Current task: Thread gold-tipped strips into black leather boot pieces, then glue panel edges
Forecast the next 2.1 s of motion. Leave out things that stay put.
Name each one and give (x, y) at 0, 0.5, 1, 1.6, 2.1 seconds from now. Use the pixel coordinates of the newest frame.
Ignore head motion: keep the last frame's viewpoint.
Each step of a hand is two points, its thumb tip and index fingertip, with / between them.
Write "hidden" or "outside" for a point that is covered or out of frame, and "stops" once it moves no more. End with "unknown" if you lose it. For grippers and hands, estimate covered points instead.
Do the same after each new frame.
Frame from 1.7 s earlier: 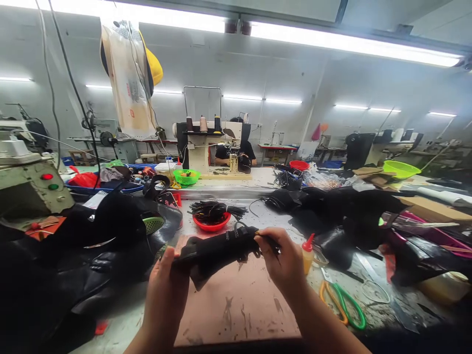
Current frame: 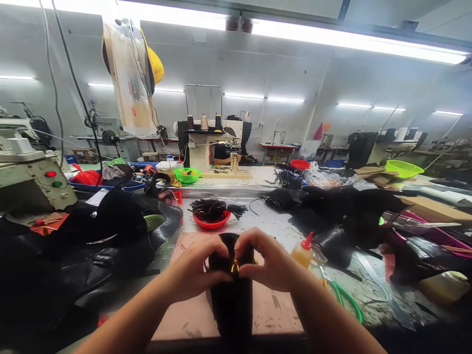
black leather boot upper: (233, 290) (232, 295) (239, 308) (243, 297) (238, 249)
left hand: (231, 273)/(225, 262) (223, 265)/(220, 252) (233, 263)/(232, 267) (230, 289)/(231, 304) (201, 250)/(203, 235)
right hand: (235, 272)/(237, 253) (242, 268)/(233, 250) (238, 265)/(231, 266) (248, 271)/(244, 263) (260, 241)/(269, 242)

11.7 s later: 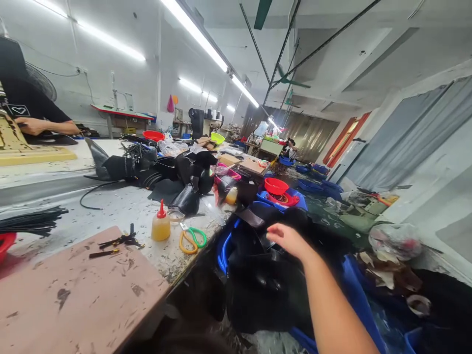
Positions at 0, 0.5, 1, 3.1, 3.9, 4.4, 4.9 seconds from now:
black leather boot upper: (262, 280) (263, 280) (223, 299) hidden (19, 342) outside outside
right hand: (269, 238)/(265, 234) (273, 250)/(276, 257) (235, 281)/(239, 284) unknown

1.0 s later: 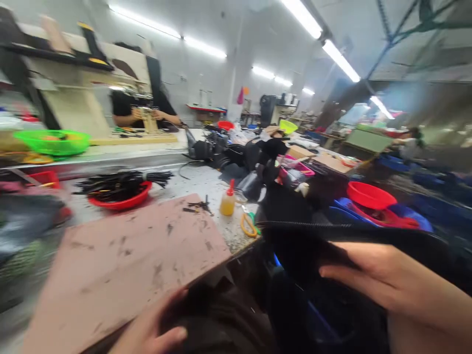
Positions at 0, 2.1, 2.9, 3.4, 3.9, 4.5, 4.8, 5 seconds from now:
black leather boot upper: (310, 280) hidden (155, 237) (148, 249) (126, 263) (156, 253) (137, 270) (135, 263)
right hand: (324, 269)/(322, 276) outside unknown

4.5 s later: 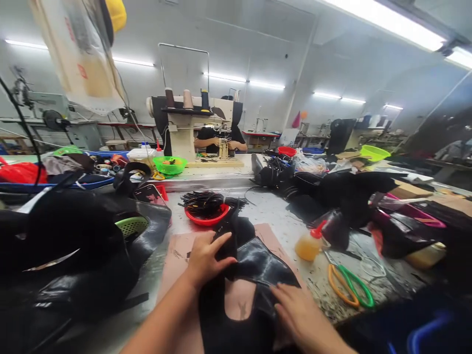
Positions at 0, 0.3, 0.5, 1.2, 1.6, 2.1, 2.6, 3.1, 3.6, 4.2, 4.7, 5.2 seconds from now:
black leather boot upper: (247, 275) (235, 289) (229, 279) (226, 277) (227, 275) (225, 277) (222, 276) (224, 264) hidden hidden (225, 266) (225, 264)
glue bottle with red nozzle: (310, 245) (310, 245) (310, 245) (330, 216) (329, 219) (328, 223) (329, 238) (302, 223) (291, 218) stops
left hand: (230, 256)/(227, 234) (238, 244)/(245, 246) (253, 271)/(248, 253) (257, 259)/(257, 243) (258, 262)/(257, 245) (260, 264)/(258, 247) (260, 260)/(257, 245) (255, 256)/(256, 242) unknown
right hand: (274, 303)/(267, 285) outside/(219, 350) (266, 298)/(260, 296) (325, 218)/(330, 204) unknown

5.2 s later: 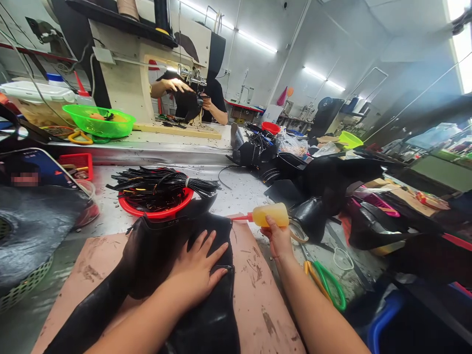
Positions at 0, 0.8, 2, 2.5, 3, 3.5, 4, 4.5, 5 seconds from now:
black leather boot upper: (176, 283) (174, 287) (172, 294) (172, 293) (171, 291) (172, 291) (172, 291) (177, 301) (175, 345)
glue bottle with red nozzle: (269, 215) (272, 229) (282, 262) (289, 280) (300, 299) (304, 309) (289, 277) (337, 343) (372, 343)
right hand: (267, 216)/(269, 216) (268, 228)/(271, 229) (280, 265)/(282, 258) (287, 283)/(289, 271) (300, 305)/(301, 286) (303, 314)/(302, 289) (283, 293)/(296, 267) (355, 340)/(326, 327) (402, 349)/(352, 319)

